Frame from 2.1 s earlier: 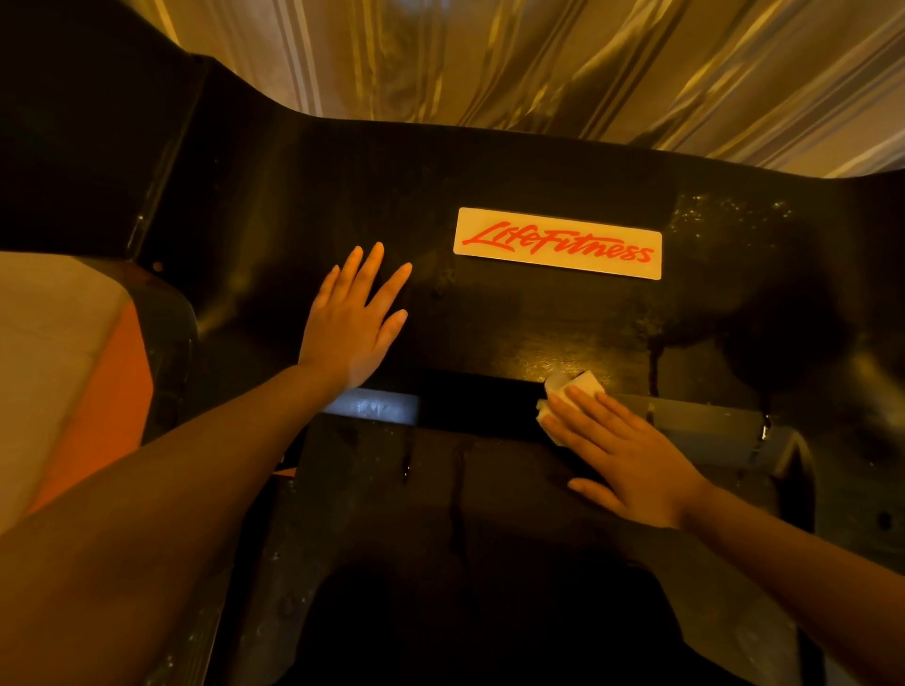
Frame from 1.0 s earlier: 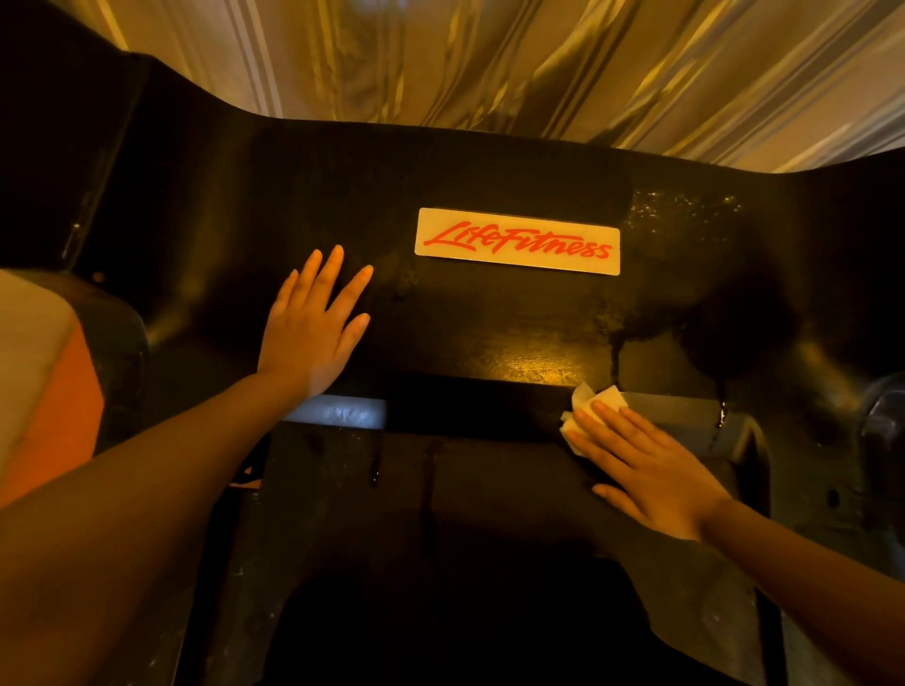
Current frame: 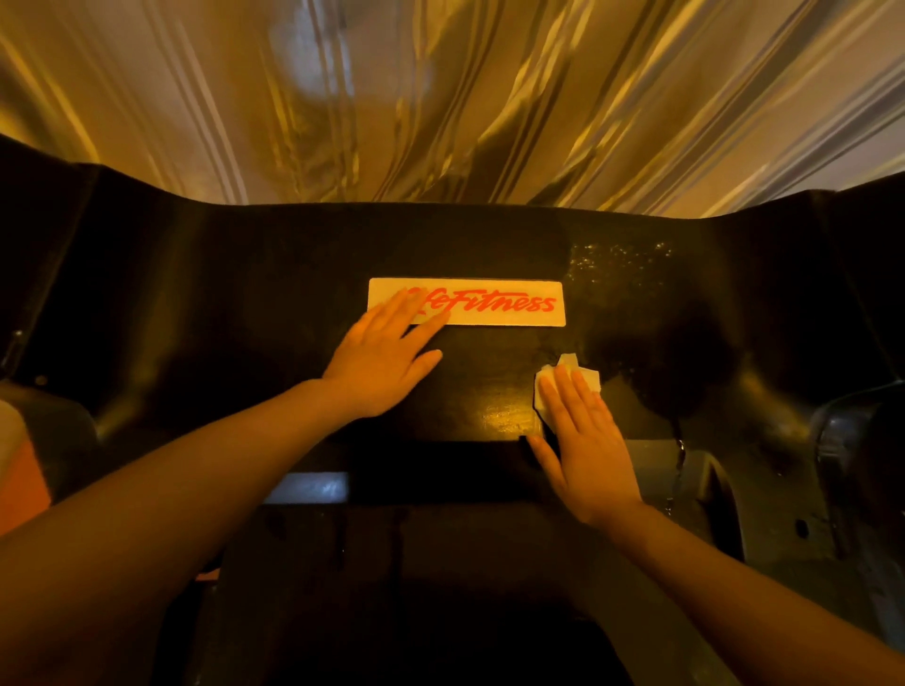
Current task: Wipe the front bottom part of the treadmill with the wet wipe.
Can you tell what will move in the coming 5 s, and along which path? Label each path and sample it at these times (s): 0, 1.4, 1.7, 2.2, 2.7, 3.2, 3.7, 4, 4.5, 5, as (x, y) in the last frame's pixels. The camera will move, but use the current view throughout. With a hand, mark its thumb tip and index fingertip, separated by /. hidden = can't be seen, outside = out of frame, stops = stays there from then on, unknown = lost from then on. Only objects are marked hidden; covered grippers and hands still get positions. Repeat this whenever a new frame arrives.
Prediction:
white wet wipe: (567, 388) (593, 333) (603, 316) (586, 262) (579, 219) (597, 283) (591, 227) (604, 261) (614, 249) (622, 245)
left hand: (439, 349)/(441, 304) (516, 314)/(509, 288) (517, 315)/(512, 281) (518, 316)/(512, 284) (517, 315)/(514, 281) (517, 316)/(511, 283) (518, 315)/(513, 284) (516, 316)/(511, 286) (539, 268)/(528, 230) (542, 266)/(529, 227)
right hand: (530, 428)/(546, 372) (553, 364)/(572, 328) (560, 349)/(578, 308) (544, 290)/(562, 251) (537, 238)/(562, 201) (554, 314)/(575, 273) (548, 243)/(574, 210) (557, 285)/(585, 245) (574, 270)/(598, 228) (577, 263)/(606, 229)

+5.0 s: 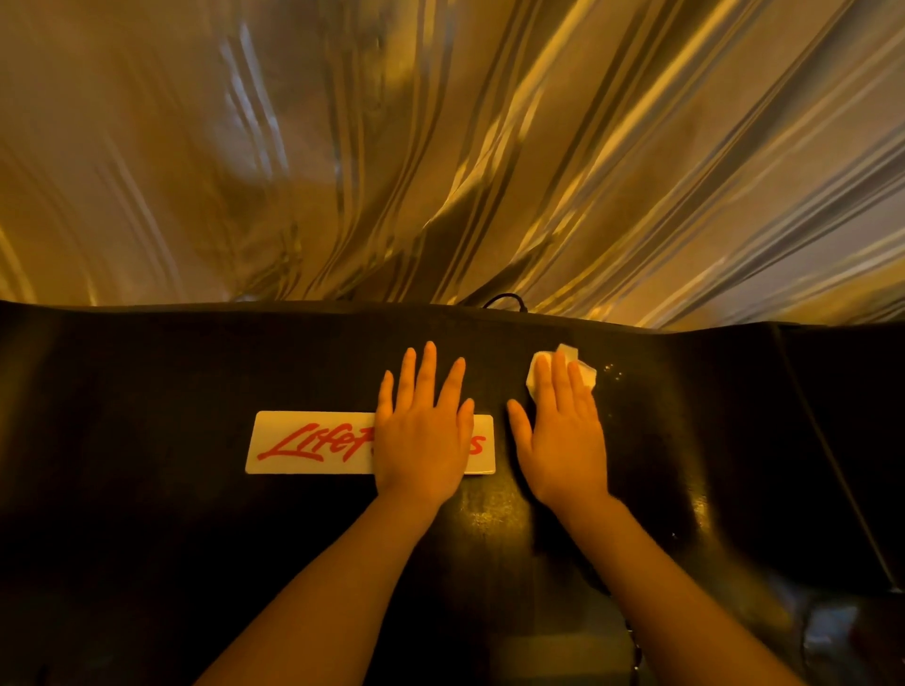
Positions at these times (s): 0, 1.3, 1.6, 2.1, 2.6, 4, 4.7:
white wet wipe: (561, 373) (579, 385) (591, 351) (594, 390) (606, 344) (636, 405) (643, 378)
right hand: (508, 395)/(545, 350) (518, 412)/(562, 362) (534, 372)/(577, 328) (539, 419)/(579, 366) (551, 357)/(593, 320) (581, 426)/(620, 382) (587, 396)/(630, 358)

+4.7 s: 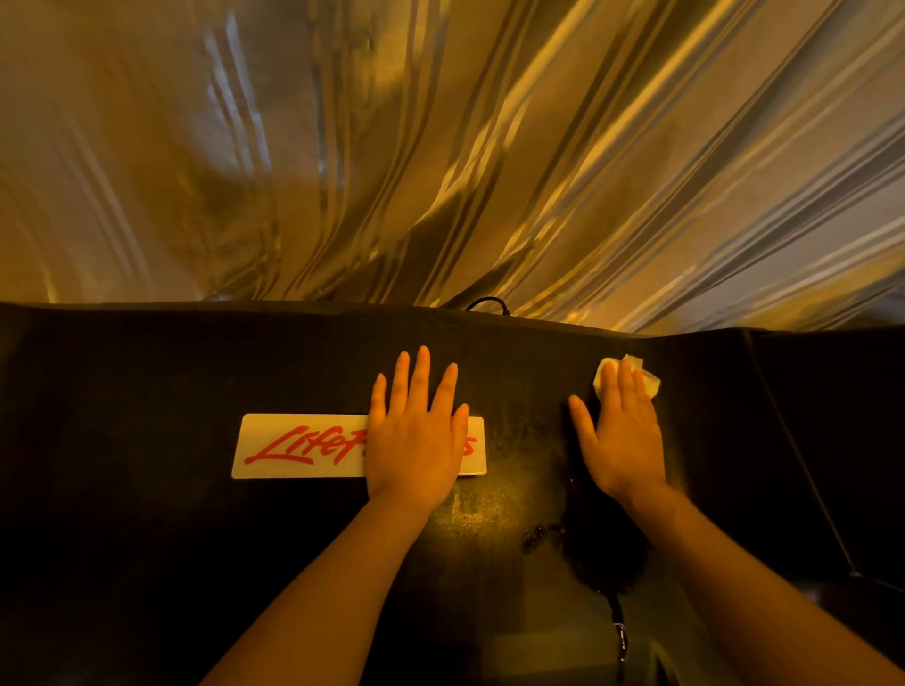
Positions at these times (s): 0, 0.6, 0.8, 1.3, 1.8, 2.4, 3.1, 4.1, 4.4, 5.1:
white wet wipe: (625, 380) (638, 354) (638, 363) (657, 355) (670, 385) (679, 389) (666, 404) (514, 434) (604, 441) (582, 452)
left hand: (466, 404)/(449, 355) (466, 405)/(449, 355) (465, 405)/(449, 357) (467, 407)/(448, 362) (467, 408)/(448, 361) (466, 410)/(448, 364) (467, 413)/(449, 365) (453, 436)/(451, 382) (453, 442)/(446, 388) (455, 445)/(449, 389)
right hand: (573, 397)/(612, 361) (587, 372)/(624, 339) (588, 377)/(624, 345) (606, 372)/(643, 338) (614, 412)/(655, 378) (626, 421)/(661, 381) (610, 432)/(647, 388) (468, 472)/(498, 407) (551, 456)/(591, 412) (532, 472)/(566, 421)

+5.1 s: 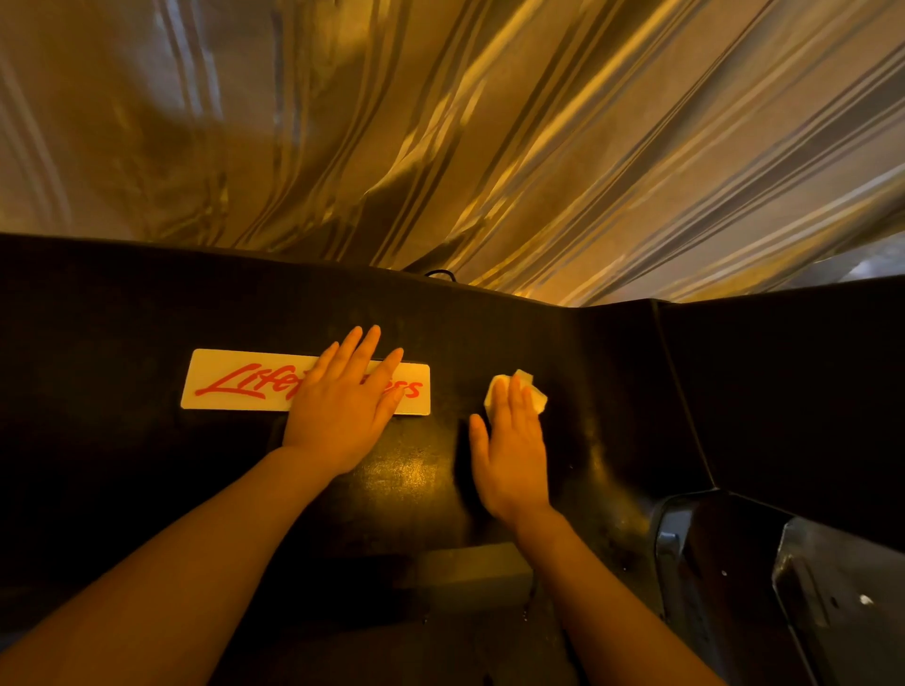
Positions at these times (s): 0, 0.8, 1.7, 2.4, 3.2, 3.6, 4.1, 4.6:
white wet wipe: (515, 397) (567, 411) (501, 455) (469, 490) (478, 503) (491, 441) (493, 484) (507, 472)
left hand: (404, 385)/(400, 338) (400, 387)/(398, 341) (406, 433)/(397, 381) stops
right hand: (471, 412)/(503, 373) (527, 415)/(557, 389) (490, 481)/(484, 436) (444, 517)/(456, 463) (451, 524)/(470, 473) (464, 457)/(481, 415) (466, 502)/(483, 454) (481, 490)/(498, 444)

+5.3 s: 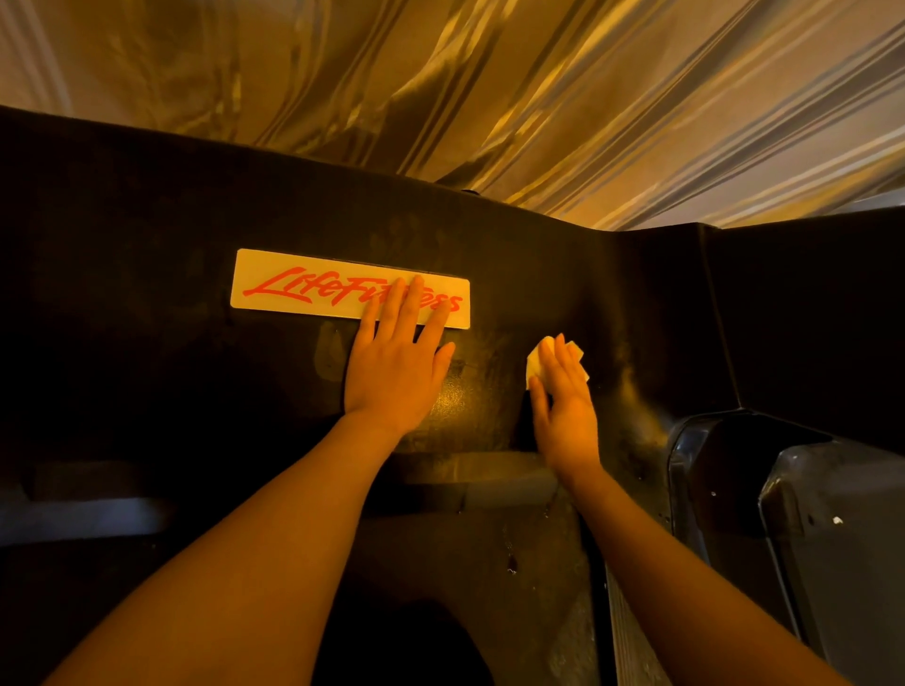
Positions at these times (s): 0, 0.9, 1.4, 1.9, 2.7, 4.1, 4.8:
white wet wipe: (556, 364) (568, 386) (578, 388) (581, 418) (592, 416) (533, 439) (529, 432)
left hand: (452, 342)/(441, 291) (487, 382)/(486, 333) (488, 391)/(490, 338) (487, 392)/(491, 339) (488, 396)/(489, 343) (472, 402)/(484, 357) (478, 395)/(493, 349)
right hand: (532, 377)/(548, 339) (543, 399)/(562, 364) (555, 399)/(571, 366) (555, 432)/(575, 393) (567, 426)/(587, 391) (507, 459)/(520, 415) (501, 452)/(516, 406)

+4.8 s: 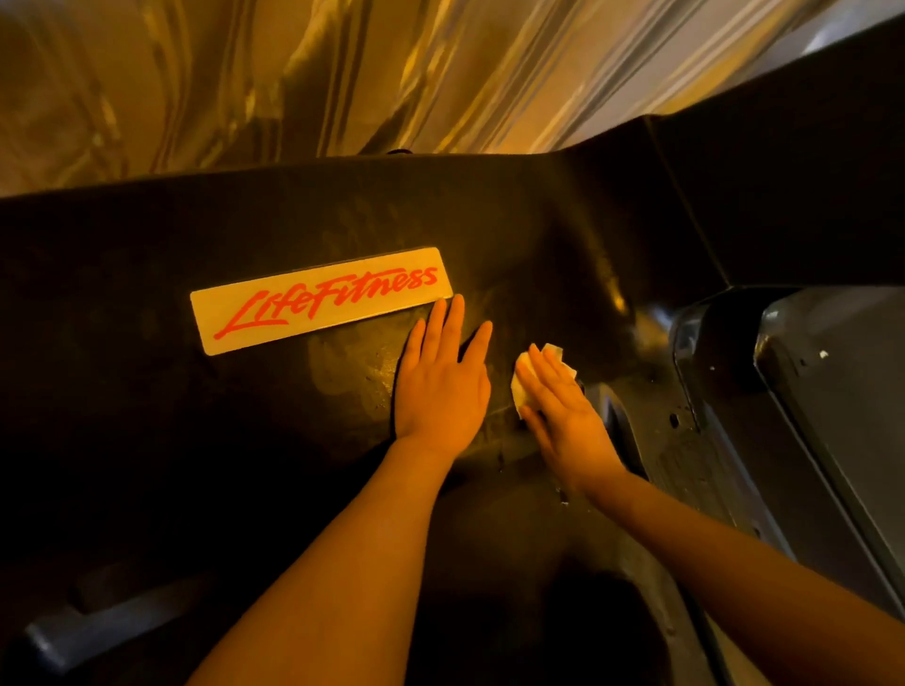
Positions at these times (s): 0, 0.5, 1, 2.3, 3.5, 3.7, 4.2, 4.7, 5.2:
white wet wipe: (542, 376) (539, 376) (541, 377) (519, 443) (542, 429) (554, 411) (570, 413) (574, 419) (579, 407)
left hand: (482, 358)/(483, 308) (476, 363)/(482, 317) (471, 369)/(477, 325) (465, 396)/(465, 347) (461, 398)/(460, 349) (463, 398)/(463, 349) (465, 397)/(461, 349) (469, 399)/(460, 350) (472, 400)/(461, 350)
right hand: (521, 403)/(521, 356) (519, 403)/(517, 356) (519, 399)/(516, 356) (497, 472)/(500, 426) (518, 450)/(532, 403) (530, 430)/(542, 385) (543, 431)/(560, 388) (545, 432)/(584, 390) (551, 423)/(572, 383)

